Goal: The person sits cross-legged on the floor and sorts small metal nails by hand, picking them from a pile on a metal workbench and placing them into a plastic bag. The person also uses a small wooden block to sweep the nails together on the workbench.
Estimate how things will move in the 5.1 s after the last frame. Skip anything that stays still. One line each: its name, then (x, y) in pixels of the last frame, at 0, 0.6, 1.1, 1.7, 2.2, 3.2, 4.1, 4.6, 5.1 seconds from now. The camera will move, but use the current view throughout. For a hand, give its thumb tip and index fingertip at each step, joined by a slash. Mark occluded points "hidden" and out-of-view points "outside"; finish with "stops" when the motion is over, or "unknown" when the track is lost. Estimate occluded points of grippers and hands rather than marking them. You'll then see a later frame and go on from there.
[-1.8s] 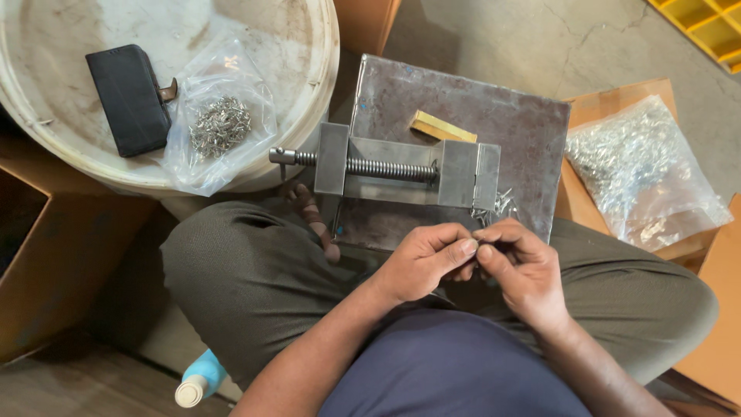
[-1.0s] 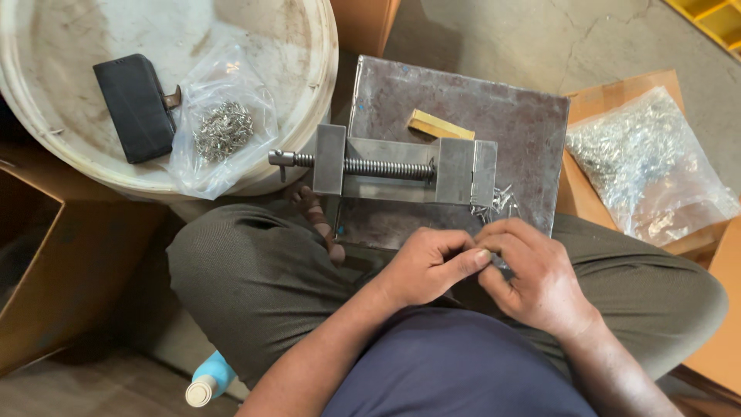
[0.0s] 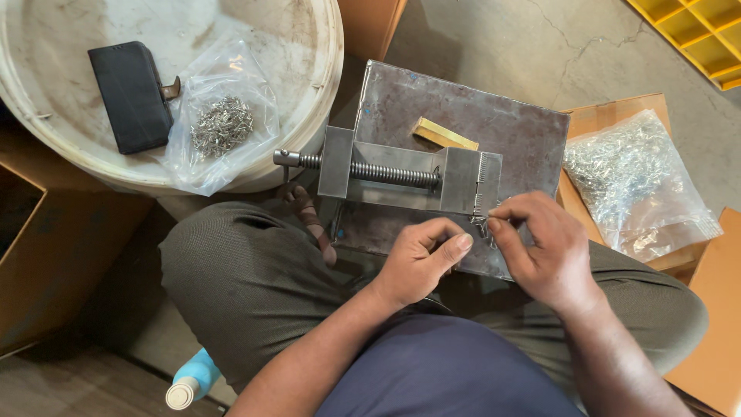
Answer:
left hand: (467, 240)/(464, 254) (476, 251)/(467, 256) (479, 254)/(468, 259) (479, 258)/(471, 259) (479, 259)/(471, 260) (463, 246)/(461, 242) (473, 253)/(466, 249) stops
right hand: (496, 221)/(501, 216) (490, 214)/(495, 209) (490, 210)/(496, 205) (489, 211)/(493, 204) (490, 208)/(492, 202) (518, 220)/(519, 212) (495, 256)/(497, 243) (493, 256)/(492, 245) (488, 252)/(494, 240)

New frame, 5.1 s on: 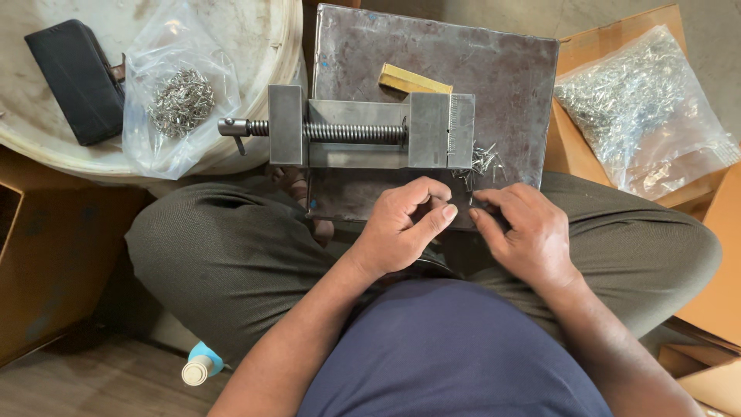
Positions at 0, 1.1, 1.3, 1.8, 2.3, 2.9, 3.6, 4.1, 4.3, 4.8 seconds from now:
small metal nail: hidden (479, 181) (479, 184) (461, 203) (459, 200) (455, 203) (450, 203) (452, 208) (457, 213) (460, 210)
left hand: (453, 209)/(448, 206) (456, 214)/(449, 208) (456, 215)/(453, 196) (456, 213)/(457, 195) (453, 208)/(455, 197) (450, 210)/(456, 201) (446, 210)/(454, 212) (449, 216)/(447, 225) stops
right hand: (475, 209)/(480, 195) (484, 185)/(488, 182) (488, 186)/(485, 187) (475, 199)/(469, 205) (469, 206)/(463, 200) (460, 210)/(465, 203) (456, 220)/(457, 208) (457, 223)/(464, 209) (460, 219)/(468, 210) (466, 215)/(472, 206)

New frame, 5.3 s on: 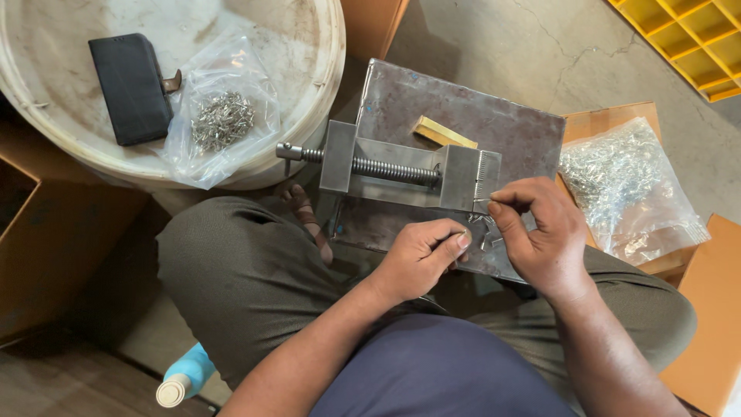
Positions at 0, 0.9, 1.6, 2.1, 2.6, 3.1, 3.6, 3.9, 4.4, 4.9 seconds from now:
small metal nail: (468, 233) (474, 234) (486, 211) (479, 204) hidden hidden hidden hidden hidden hidden
small metal nail: hidden hidden hidden hidden (485, 239) (483, 239) (496, 246) (488, 245) (495, 225) (485, 200)
left hand: (466, 239)/(469, 248) (469, 240)/(472, 237) (480, 252)/(476, 233) (479, 254)/(477, 237) (469, 242)/(472, 225) (471, 243)/(473, 225) (476, 247)/(480, 224) (479, 252)/(476, 251) (480, 250)/(479, 229) (480, 255)/(477, 218)
right hand: (494, 203)/(502, 197) (490, 237)/(493, 227) (500, 212)/(506, 208) (487, 211)/(490, 201) (510, 237)/(511, 229) (487, 253)/(485, 241) (500, 248)/(497, 244) (501, 246)/(494, 245) (501, 231)/(509, 224) (493, 203)/(501, 200)

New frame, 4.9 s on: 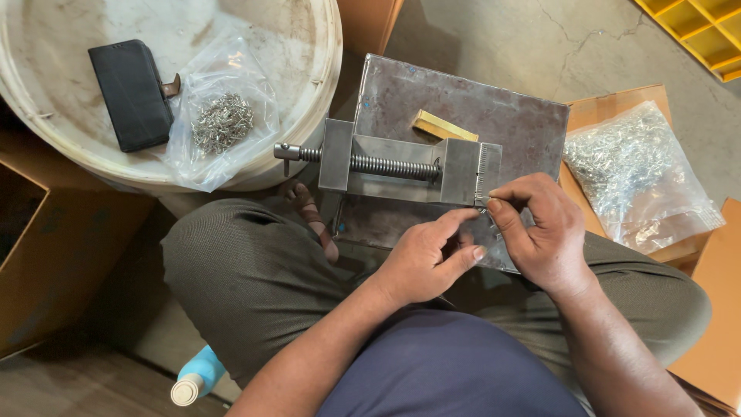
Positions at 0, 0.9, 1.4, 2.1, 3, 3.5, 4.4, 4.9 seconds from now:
small metal nail: hidden (498, 229) (493, 234) (484, 247) (478, 206) (477, 202) hidden hidden
left hand: (480, 253)/(477, 215) (471, 246)/(474, 222) (473, 247)/(475, 221) (481, 257)/(479, 249) (477, 253)/(477, 214) (478, 256)/(480, 214) (475, 251)/(472, 234) (474, 255)/(472, 236)
right hand: (492, 200)/(500, 197) (512, 227)/(515, 220) (497, 242)/(498, 230) (499, 246)/(491, 243) (488, 208)/(497, 202) (487, 207)/(491, 196) (496, 237)/(495, 223) (497, 230)/(501, 223)

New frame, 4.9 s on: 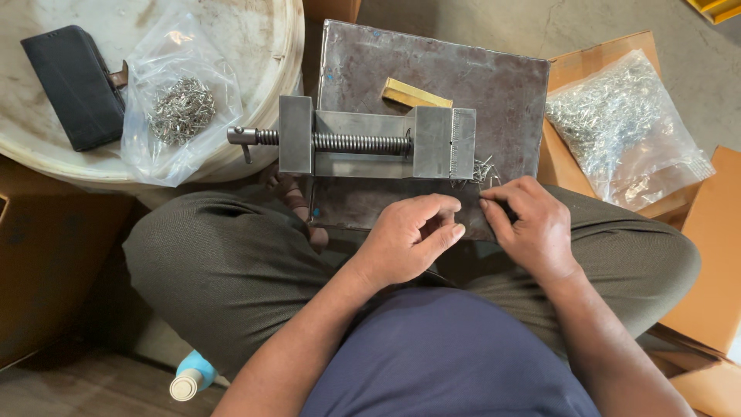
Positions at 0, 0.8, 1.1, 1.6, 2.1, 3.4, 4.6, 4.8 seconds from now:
small metal nail: (480, 197) (464, 226) (470, 195) (460, 178) (459, 177) hidden hidden hidden
small metal nail: hidden hidden hidden hidden hidden (495, 181) (504, 191) (473, 215)
left hand: (459, 231)/(456, 211) (459, 228)/(457, 233) (458, 228)/(455, 197) (461, 235)/(457, 188) (463, 237)/(457, 188) (462, 238)/(457, 212) (464, 244)/(457, 218) (472, 258)/(462, 227)
right hand: (484, 202)/(488, 194) (472, 232)/(472, 223) (481, 199)/(486, 190) (471, 177)/(477, 171) (470, 177)/(475, 170) (502, 187)/(505, 175) (508, 194)/(511, 188) (482, 220)/(484, 213)

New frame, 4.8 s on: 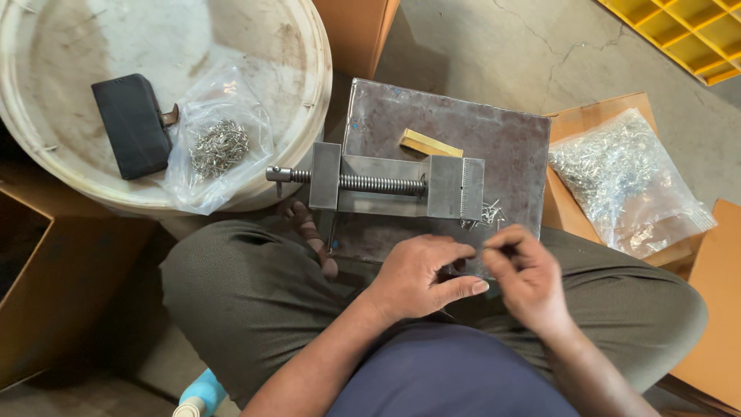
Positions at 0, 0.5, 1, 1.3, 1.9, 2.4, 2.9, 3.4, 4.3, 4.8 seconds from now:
small metal nail: (483, 249) (475, 263) (473, 258) (501, 232) (493, 233) (493, 234) (489, 238) (485, 238) (491, 224) hidden
steel vise screw handle: (279, 175) (279, 175) (279, 175) (279, 175) (273, 173) (270, 172) (260, 184) (277, 174) stops
left hand: (482, 288)/(472, 258) (472, 272)/(467, 268) (471, 268)/(467, 261) (451, 270)/(443, 270) (254, 169)/(276, 170) (277, 192)/(266, 156) (259, 162)/(265, 158) (275, 184)/(262, 144) (276, 132)/(263, 125) (300, 134)/(286, 143)
right hand: (491, 254)/(493, 248) (485, 270)/(484, 259) (483, 263)/(485, 256) (508, 238)/(510, 230) (502, 237)/(501, 231) (503, 239)/(502, 231) (498, 241)/(494, 234) (496, 241)/(492, 234) (500, 225)/(502, 218) (496, 217)/(498, 212)

